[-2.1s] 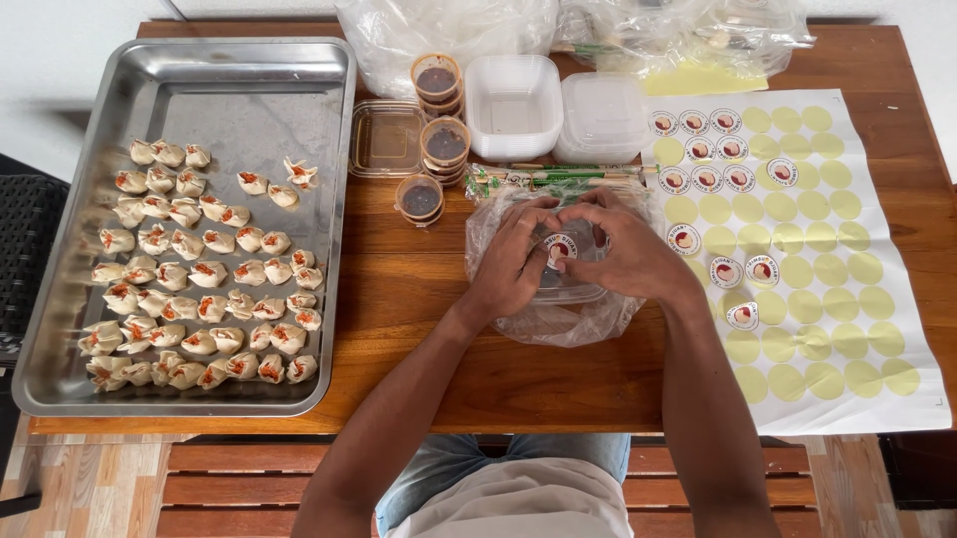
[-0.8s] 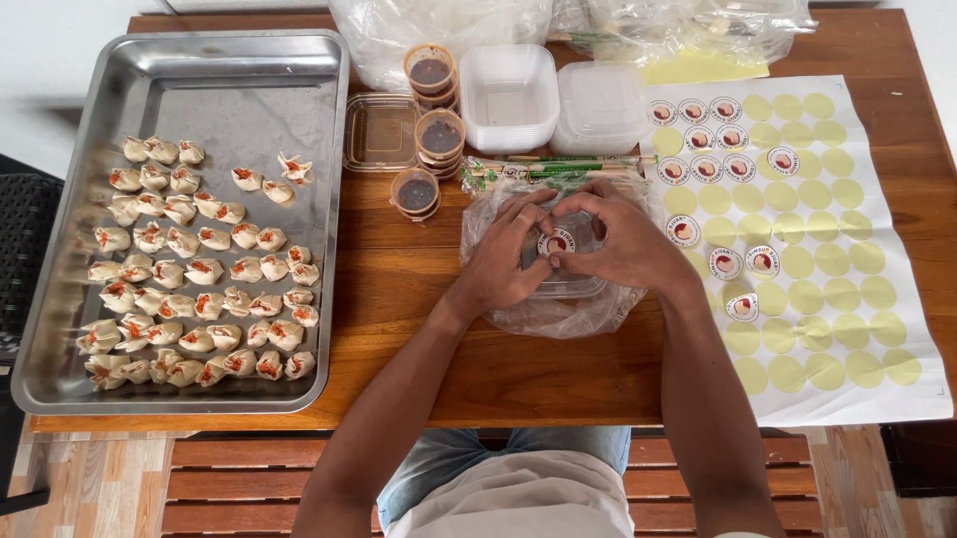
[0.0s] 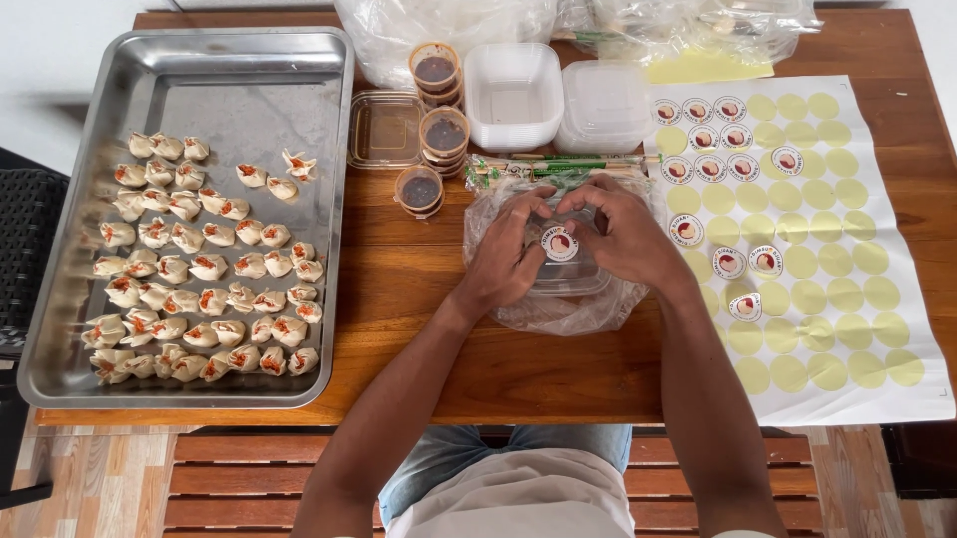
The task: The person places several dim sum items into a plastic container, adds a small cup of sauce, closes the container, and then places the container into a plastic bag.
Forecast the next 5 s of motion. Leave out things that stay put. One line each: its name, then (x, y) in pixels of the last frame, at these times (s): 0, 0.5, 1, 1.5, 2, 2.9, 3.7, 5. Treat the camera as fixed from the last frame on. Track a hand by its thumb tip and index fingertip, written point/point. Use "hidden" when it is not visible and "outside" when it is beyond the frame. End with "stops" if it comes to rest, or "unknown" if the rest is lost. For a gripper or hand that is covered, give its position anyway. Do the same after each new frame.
left hand: (531, 246)/(551, 216) (531, 247)/(551, 215) (532, 246)/(551, 213) (536, 242)/(551, 212) (532, 239)/(552, 211) (535, 237)/(552, 208) (532, 242)/(552, 212) (495, 221)/(478, 192)
right hand: (568, 224)/(561, 212) (542, 267)/(552, 214) (545, 240)/(559, 214) (571, 228)/(560, 214) (576, 247)/(559, 214) (541, 239)/(558, 216) (573, 234)/(561, 215) (551, 268)/(556, 223)

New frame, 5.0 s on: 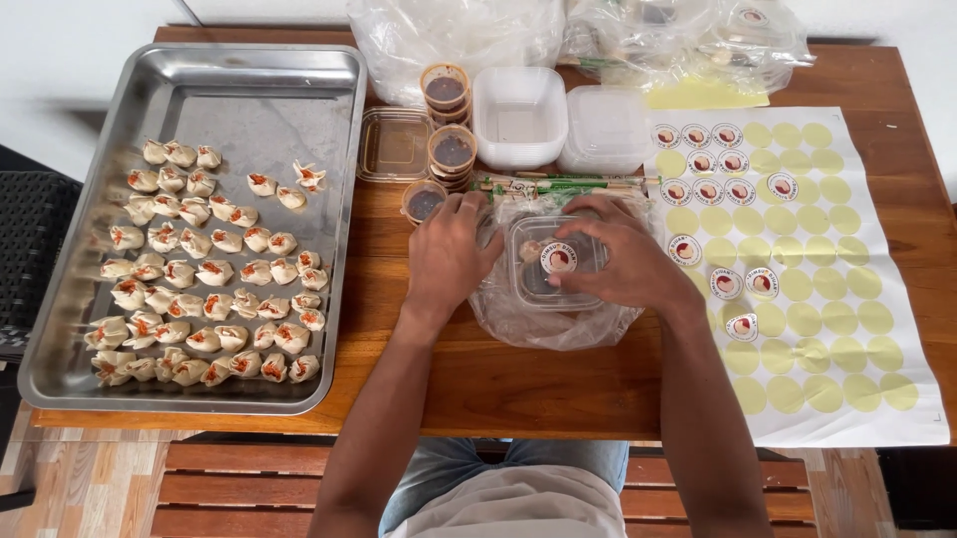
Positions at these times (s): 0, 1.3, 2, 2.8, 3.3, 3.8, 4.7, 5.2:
clear lidded food container with round sticker: (558, 262) (529, 285) stops
pair of chopsticks in green wrapper: hidden hidden (571, 195) (708, 196) (563, 227) (573, 214) (592, 217) (591, 228)
left hand: (497, 237)/(481, 208) (493, 252)/(517, 222) (541, 264)/(547, 206) (488, 232)/(503, 208) (482, 205)/(484, 212) (475, 212)/(484, 215) (495, 232)/(506, 230) (488, 221)/(503, 223)
right hand: (550, 284)/(556, 240) (679, 187)/(670, 166) (651, 190)/(642, 182) (815, 163)/(809, 158) (587, 228)/(579, 215) (619, 203)/(573, 229) (613, 240)/(637, 187) (615, 241)/(621, 212)

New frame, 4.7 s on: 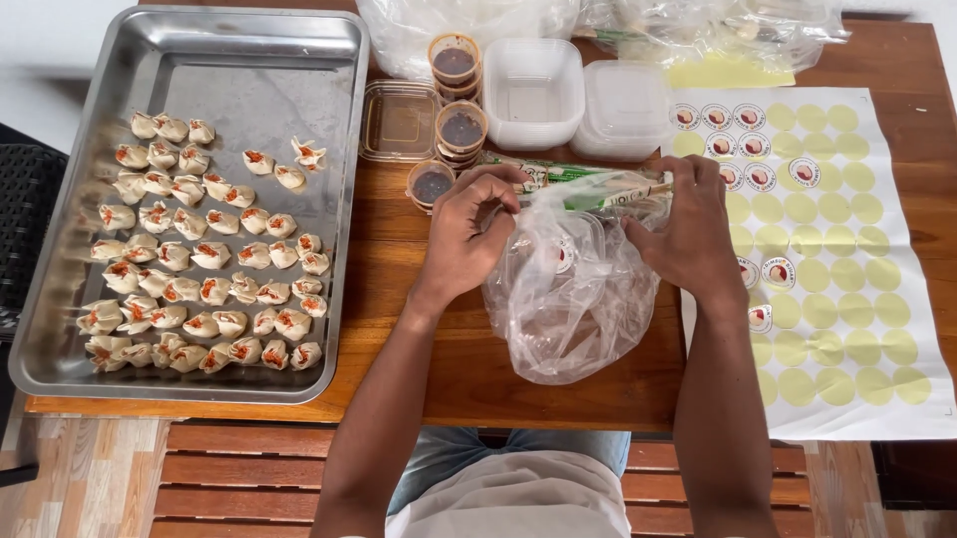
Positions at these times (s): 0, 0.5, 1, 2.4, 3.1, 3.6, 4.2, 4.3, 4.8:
pair of chopsticks in green wrapper: (606, 199) (604, 211) (576, 229) (579, 249) (579, 234) (592, 234) (575, 233) stops
left hand: (505, 214)/(517, 212) (498, 203)/(514, 205) (492, 194)/(510, 195) (486, 190)/(513, 195) (490, 190)/(515, 199) (493, 190)/(513, 195) (524, 224)/(525, 204) (524, 223)/(518, 218) (526, 229)/(512, 233)
right hand: (626, 224)/(655, 168) (629, 225)/(637, 194) (601, 224)/(580, 208) (609, 257)/(589, 250) (589, 238)/(586, 236) (626, 246)/(606, 242) (601, 240)/(591, 237) (596, 243)/(586, 244) (580, 233)/(572, 230)

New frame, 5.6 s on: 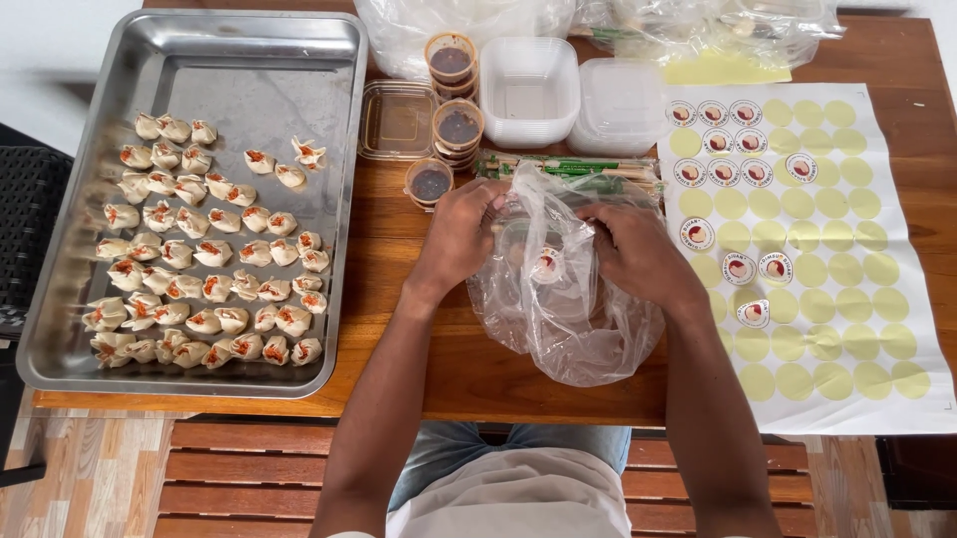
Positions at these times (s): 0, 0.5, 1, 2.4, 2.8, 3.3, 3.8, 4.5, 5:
clear plastic bag: (565, 281) (569, 278) (567, 275) (581, 285) (580, 288) (580, 287) (588, 289) (572, 262) (562, 252)
pair of chopsticks in green wrapper: (561, 223) (567, 228) (565, 229) (583, 231) stops
left hand: (506, 196)/(514, 191) (504, 196)/(518, 187) (505, 196)/(519, 192) (555, 275)/(547, 220) (559, 275)/(543, 226) (556, 275)/(543, 227) (564, 276)/(552, 228) (499, 191)/(507, 164) (496, 199)/(494, 171)
right hand: (597, 229)/(574, 217) (622, 230)/(601, 216) (600, 240)/(583, 237) (643, 214)/(661, 180) (634, 256)/(634, 202) (656, 225)/(647, 203) (669, 204)/(682, 203) (717, 185)/(683, 211) (539, 290)/(525, 270)

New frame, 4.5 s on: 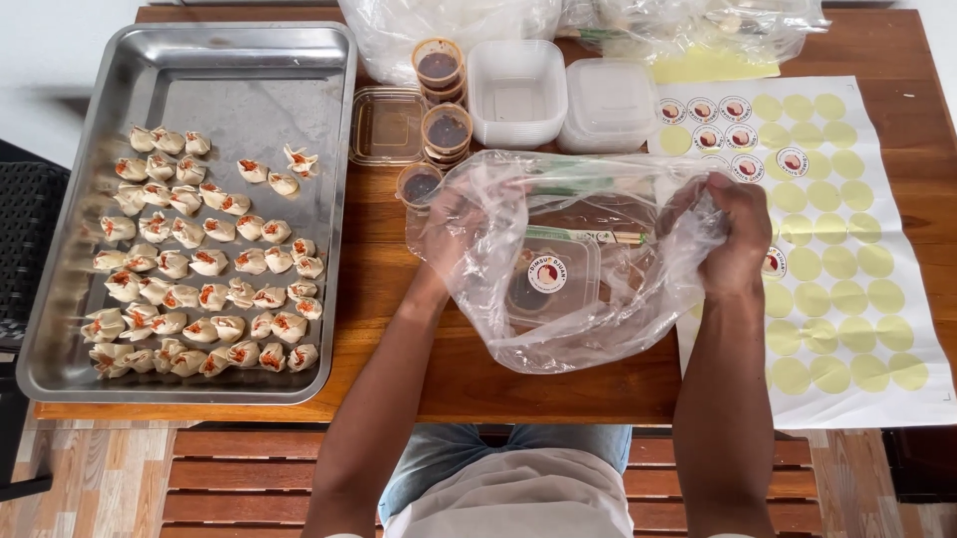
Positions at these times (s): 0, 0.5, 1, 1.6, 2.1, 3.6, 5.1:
clear lidded food container with round sticker: (552, 278) (546, 279) (552, 277) (574, 264) (573, 269) (566, 274) (547, 278)
clear plastic bag: (568, 262) (558, 252) (564, 246) (590, 256) (572, 259) (569, 288) (587, 242)
left hand: (494, 193)/(501, 166) (491, 201)/(488, 173) (464, 192)/(472, 166) (521, 287)/(510, 287) (461, 304)/(461, 302) (526, 321)/(501, 222) (536, 269)/(506, 261)
right hand: (710, 182)/(678, 208) (536, 291)/(521, 271) (593, 311)/(521, 252) (595, 310)/(527, 253) (569, 309)/(539, 251) (568, 313)/(547, 242) (718, 175)/(746, 174)

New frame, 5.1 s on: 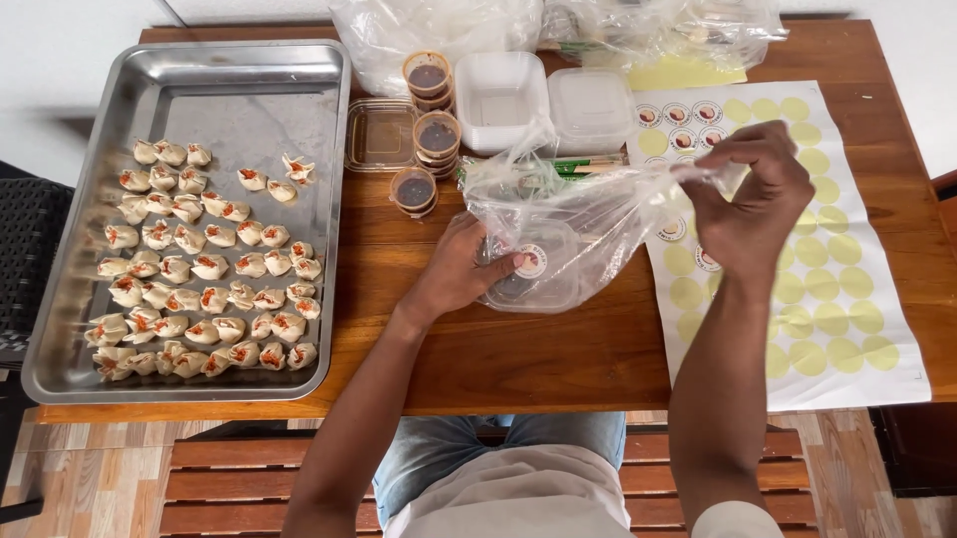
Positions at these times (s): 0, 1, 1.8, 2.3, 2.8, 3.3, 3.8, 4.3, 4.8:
clear lidded food container with round sticker: (532, 267) (537, 271) (534, 262) (541, 260) (539, 257) (537, 256) (552, 243) (548, 253) (552, 252)
clear plastic bag: (565, 227) (567, 228) (551, 210) (539, 181) (538, 189) (520, 161) (541, 160) (540, 178) (552, 177)
left hand: (522, 259)/(494, 255) (517, 254)/(503, 252) (504, 189)/(409, 108) (474, 30)/(487, 44) (660, 194)/(619, 89) (683, 35)/(666, 40) (509, 154)/(501, 163) (529, 254)/(478, 225) (537, 253)/(494, 204)
right hand: (683, 164)/(707, 160) (691, 228)/(690, 235) (544, 284)/(525, 284) (541, 287)/(531, 287) (544, 281)/(533, 283) (544, 288)/(532, 283) (596, 246)/(637, 152) (588, 211)/(599, 209) (597, 209)/(604, 219)

